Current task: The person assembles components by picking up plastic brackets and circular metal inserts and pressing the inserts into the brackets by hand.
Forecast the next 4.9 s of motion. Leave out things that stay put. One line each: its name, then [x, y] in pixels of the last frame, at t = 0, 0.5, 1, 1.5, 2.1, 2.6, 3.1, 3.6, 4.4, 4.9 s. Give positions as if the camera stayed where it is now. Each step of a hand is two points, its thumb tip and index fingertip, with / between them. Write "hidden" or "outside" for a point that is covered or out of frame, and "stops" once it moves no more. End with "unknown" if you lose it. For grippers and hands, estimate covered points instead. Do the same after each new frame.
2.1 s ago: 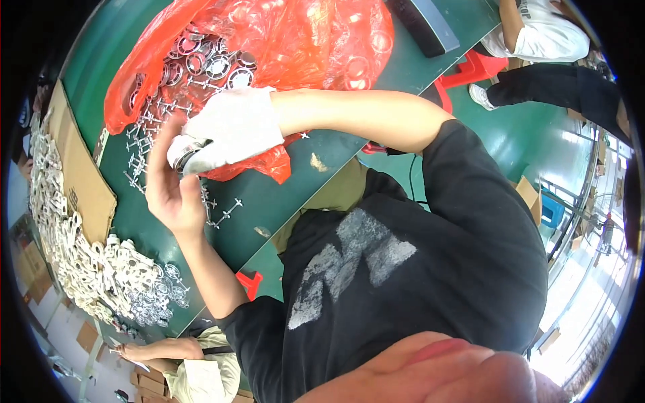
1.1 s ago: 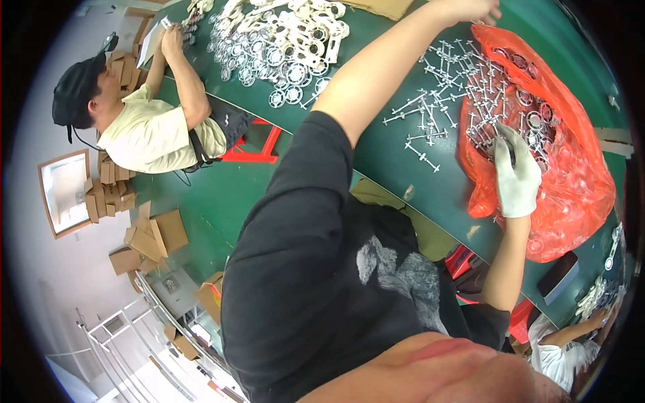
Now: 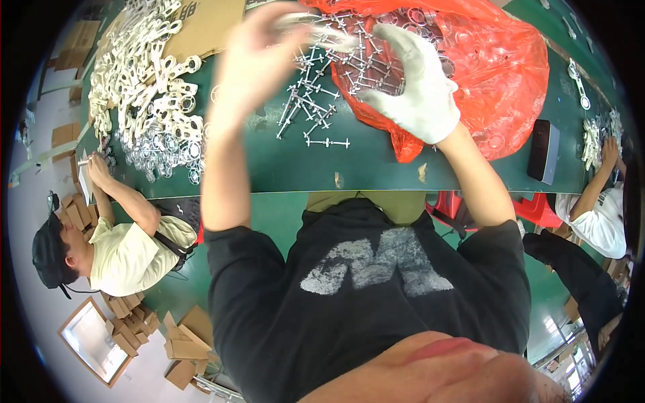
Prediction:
white plastic bracket: [321, 32] [458, 17] [391, 73] [386, 74] [380, 82] hidden hidden hidden hidden hidden
white plastic bracket: [211, 110] [211, 110] [211, 110] [211, 110] [211, 110] [211, 108] [211, 106] [414, 34] [451, 23] [422, 29]
left hand: [301, 33]/[296, 17] [415, 35]/[407, 11] [391, 86]/[380, 48] [386, 91]/[378, 50] [392, 94]/[398, 67] outside [232, 94]/[210, 87] [401, 25]/[382, 25] [376, 57]/[377, 26] [383, 67]/[377, 28]
right hand: [365, 84]/[375, 31] [444, 20]/[448, 17] [390, 84]/[393, 58] [386, 89]/[385, 65] [369, 95]/[376, 83] [379, 72]/[380, 51] [379, 76]/[376, 62] [401, 47]/[409, 37] [430, 26]/[431, 26] [410, 34]/[418, 38]

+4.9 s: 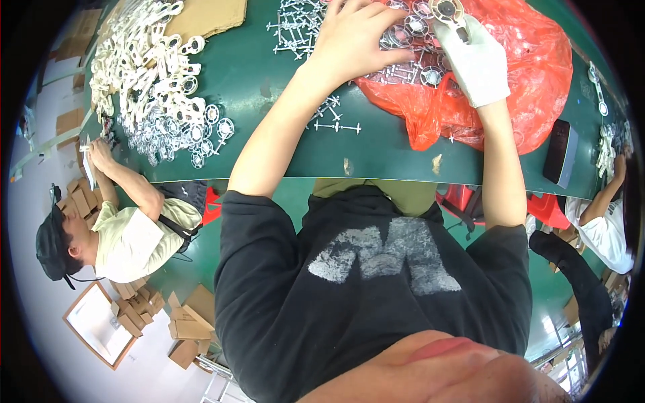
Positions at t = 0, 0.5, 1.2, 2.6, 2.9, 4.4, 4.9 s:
white plastic bracket: [453, 18] [430, 49] [424, 52] hidden hidden hidden hidden
white plastic bracket: hidden hidden hidden hidden [195, 41] [412, 63] [414, 63]
left hand: [406, 51]/[402, 11] [413, 61]/[413, 16] [414, 70]/[425, 29] [226, 6]/outside [198, 38]/[185, 32] [399, 73]/[409, 40] [395, 75]/[412, 42]
right hand: [437, 21]/[444, 26] [420, 52]/[426, 37] [418, 62]/[422, 50] [412, 56]/[407, 43] [401, 62]/[398, 48] [418, 74]/[415, 52] [415, 74]/[414, 57]

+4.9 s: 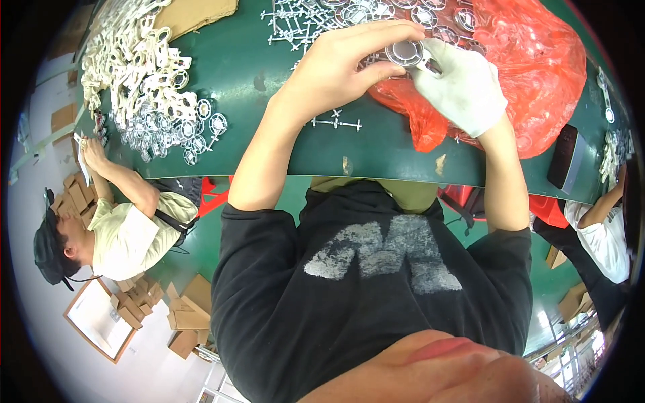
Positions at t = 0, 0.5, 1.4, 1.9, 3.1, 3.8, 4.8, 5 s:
white plastic bracket: [421, 59] [414, 51] outside hidden hidden hidden hidden hidden
left hand: [398, 70]/[418, 36] [410, 63]/[422, 26] outside [208, 28]/[183, 22] [156, 17]/[155, 9] [187, 18]/[174, 21] [418, 54]/[417, 20] [369, 29]/outside
right hand: [420, 69]/[418, 50] [399, 69]/[387, 46] [406, 59]/[405, 43] [406, 59]/[403, 45] [413, 62]/[408, 52] [407, 56]/[402, 47] [466, 13]/[448, 5] [475, 8]/[449, 2]

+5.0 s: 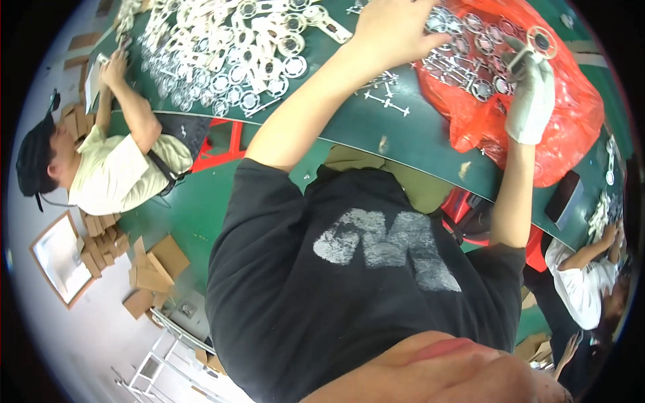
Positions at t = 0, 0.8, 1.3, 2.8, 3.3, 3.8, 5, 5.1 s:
white plastic bracket: [534, 46] [468, 75] [477, 73] hidden hidden hidden hidden hidden
left hand: [441, 36]/[436, 0] [455, 79]/[479, 63] [466, 88]/[488, 55] unknown
right hand: [533, 54]/[512, 41] [474, 75]/[464, 80] [486, 78]/[471, 72] [485, 65]/[479, 55] [469, 68]/[462, 57] [465, 71]/[458, 61] [519, 58]/[498, 52] [515, 59]/[494, 53]

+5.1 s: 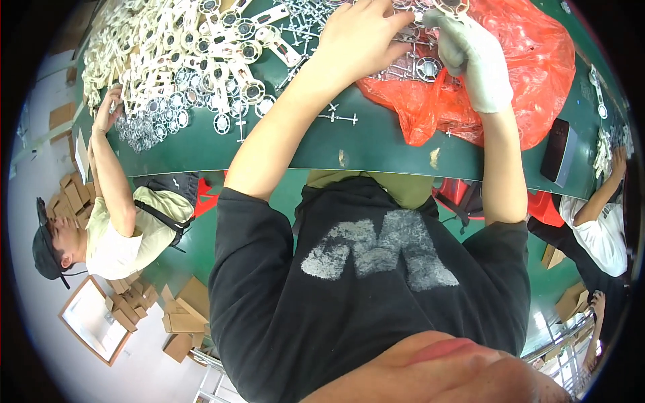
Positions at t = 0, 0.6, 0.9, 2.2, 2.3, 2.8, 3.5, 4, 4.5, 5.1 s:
white plastic bracket: [451, 6] [450, 10] hidden [413, 69] [409, 63] [402, 47] hidden hidden hidden hidden
white plastic bracket: hidden hidden hidden hidden hidden hidden [237, 33] [432, 19] [427, 45] [415, 61]
round metal insert: hidden hidden hidden hidden hidden hidden hidden hidden [415, 34] [400, 53]
left hand: [400, 42]/[402, 17] [390, 11]/[391, 4] [405, 68]/[408, 50] [399, 77]/[408, 37] [400, 78]/[415, 47] [404, 51]/[414, 28] [248, 33]/[238, 22] [403, 8]/outside [406, 56]/[415, 17] [394, 70]/[412, 35]
right hand: [451, 19]/[428, 22] [453, 19]/[430, 26] [447, 17]/[432, 32] [402, 70]/[406, 96] [393, 69]/[399, 88] [384, 69]/[395, 42] [392, 53]/[390, 43] [420, 29]/[431, 11] [413, 50]/[414, 38] [407, 65]/[406, 53]

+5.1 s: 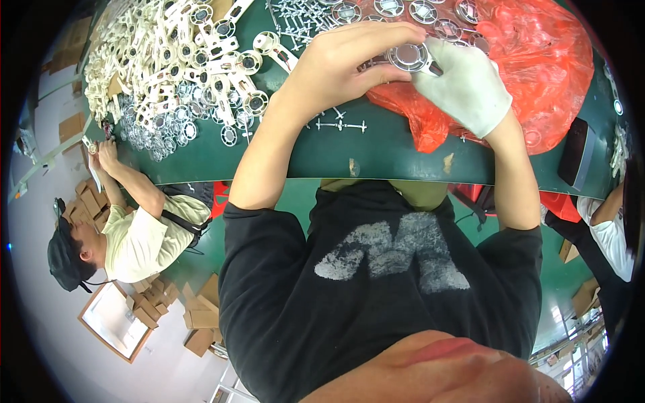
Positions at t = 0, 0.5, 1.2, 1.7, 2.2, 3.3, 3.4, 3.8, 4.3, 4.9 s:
white plastic bracket: [424, 61] [412, 49] hidden hidden hidden hidden hidden hidden hidden hidden
white plastic bracket: hidden hidden hidden [229, 13] [438, 10] [424, 55] [425, 57] [413, 57] hidden hidden
left hand: [402, 72]/[418, 34] [409, 69]/[420, 28] outside [232, 20]/[214, 12] [387, 31]/outside [402, 64]/[411, 27] [395, 66]/[413, 32] [414, 65]/[426, 38] outside [275, 42]/[254, 33]
right hand: [415, 66]/[414, 52] [397, 68]/[394, 62] [408, 44]/[406, 26] [406, 51]/[401, 32] [434, 25]/[444, 6] [417, 65]/[418, 59] [414, 72]/[413, 76] [395, 71]/[400, 54] [397, 56]/[398, 35] [400, 55]/[397, 38]

